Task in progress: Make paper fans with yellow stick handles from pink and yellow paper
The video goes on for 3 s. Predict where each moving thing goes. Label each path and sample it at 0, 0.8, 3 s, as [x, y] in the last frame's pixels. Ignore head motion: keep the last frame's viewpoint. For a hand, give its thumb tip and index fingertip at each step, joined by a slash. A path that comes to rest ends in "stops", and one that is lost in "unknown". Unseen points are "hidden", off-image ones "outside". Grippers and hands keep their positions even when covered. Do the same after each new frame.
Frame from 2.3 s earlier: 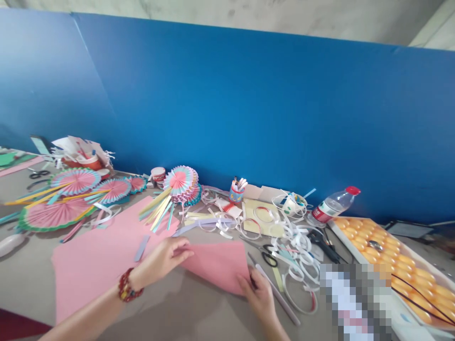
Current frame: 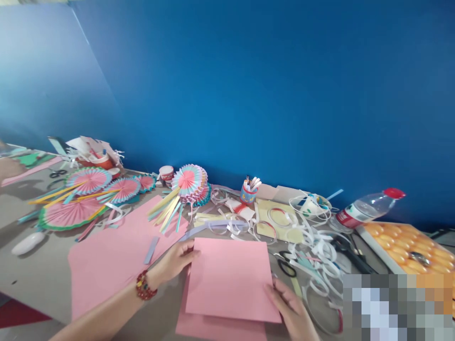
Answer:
pink paper sheet: [230, 279] [186, 234] [155, 263]
left hand: [203, 251]/[191, 259] [161, 224]/[159, 226] [141, 257]/[147, 250]
right hand: [265, 285]/[257, 279] [259, 291]/[252, 287] unknown

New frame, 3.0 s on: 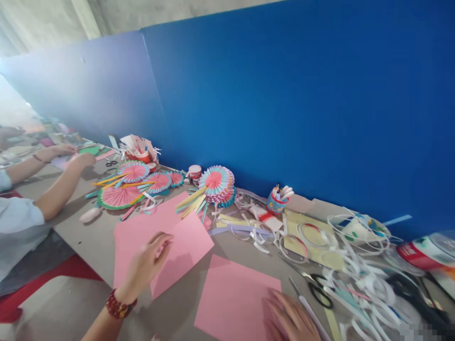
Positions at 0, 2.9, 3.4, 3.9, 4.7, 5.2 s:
pink paper sheet: [181, 252] [193, 297] [188, 276] [182, 249] [172, 238] [175, 242]
left hand: [169, 244]/[174, 239] [225, 270]/[227, 274] [214, 243]/[215, 245] [215, 269]/[224, 246] [202, 260]/[211, 241] [216, 292]/[229, 264]

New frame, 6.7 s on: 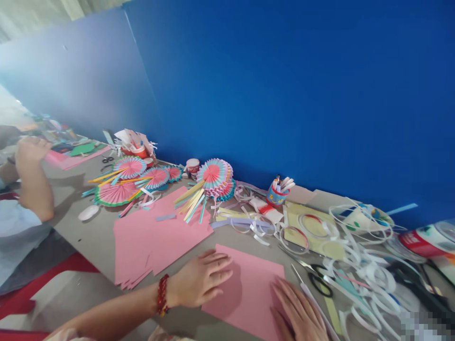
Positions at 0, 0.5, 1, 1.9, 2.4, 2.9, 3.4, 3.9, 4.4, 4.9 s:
thin roll of white double-sided tape: hidden outside outside outside outside [279, 301] [273, 293] [282, 299] [292, 285] [297, 273]
left hand: [220, 293]/[233, 275] [212, 288]/[229, 275] [210, 282]/[226, 270] [214, 284]/[232, 278] [218, 284]/[232, 276] [263, 278]/[262, 281] [258, 284]/[248, 282] [233, 279]/[228, 282] [228, 264]/[223, 267] [220, 242]/[215, 245]
right hand: [276, 313]/[273, 286] [280, 314]/[271, 287] [319, 328]/[306, 307] outside outside [298, 324]/[296, 333] [280, 313]/[278, 319] [284, 319]/[286, 325] [293, 300]/[292, 305] [299, 279]/[294, 284]

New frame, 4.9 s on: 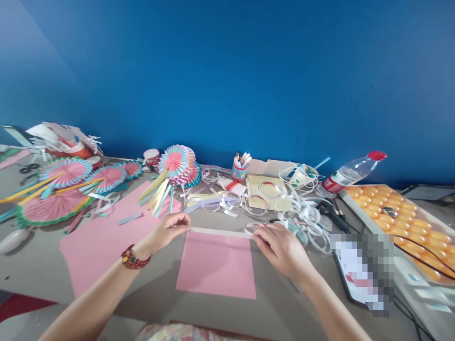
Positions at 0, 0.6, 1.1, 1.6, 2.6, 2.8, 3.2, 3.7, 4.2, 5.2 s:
thin roll of white double-sided tape: [257, 230] [256, 236] [259, 237] [257, 235] [258, 225] [256, 223] stops
left hand: [190, 225]/[186, 230] [187, 232]/[187, 235] [187, 233]/[189, 234] [184, 236]/[185, 237] [186, 230]/[188, 232] stops

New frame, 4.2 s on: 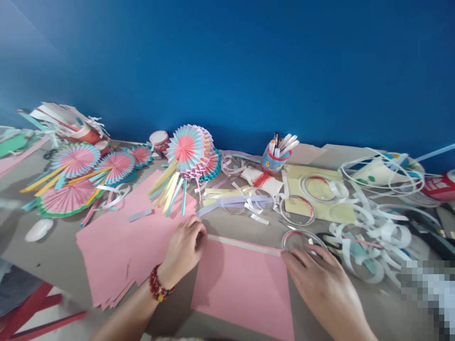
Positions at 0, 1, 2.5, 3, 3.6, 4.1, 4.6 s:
left hand: [200, 234]/[204, 237] [202, 234]/[204, 237] [201, 235]/[204, 238] [202, 235]/[204, 238] [200, 234]/[203, 234] [217, 255]/[234, 247] [259, 277]/[274, 263]
right hand: [299, 261]/[285, 263] [296, 259]/[285, 260] [294, 258]/[284, 259] [294, 255]/[285, 254] [289, 251]/[285, 245] stops

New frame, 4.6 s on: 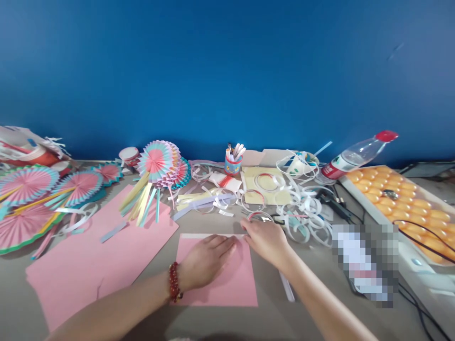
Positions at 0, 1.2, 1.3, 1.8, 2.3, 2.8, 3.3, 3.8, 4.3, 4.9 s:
thin roll of white double-sided tape: [260, 223] [262, 228] [262, 228] [264, 231] [265, 229] [266, 230] [290, 233] [266, 233] [255, 243] [239, 272]
left hand: [228, 261]/[238, 246] [239, 269]/[242, 251] [240, 271]/[241, 251] [243, 273]/[246, 248] [242, 272]/[244, 248] [242, 271]/[244, 248] [242, 272]/[244, 248] [244, 270]/[248, 248] [232, 259]/[232, 252] [217, 273]/[216, 278]
right hand: [249, 234]/[246, 230] [255, 237]/[255, 243] [256, 238]/[255, 244] [257, 241]/[257, 246] [260, 238]/[258, 242] [259, 240]/[258, 244] [281, 243]/[281, 244] [267, 250]/[266, 251] [253, 264]/[246, 270] [238, 277]/[241, 280]

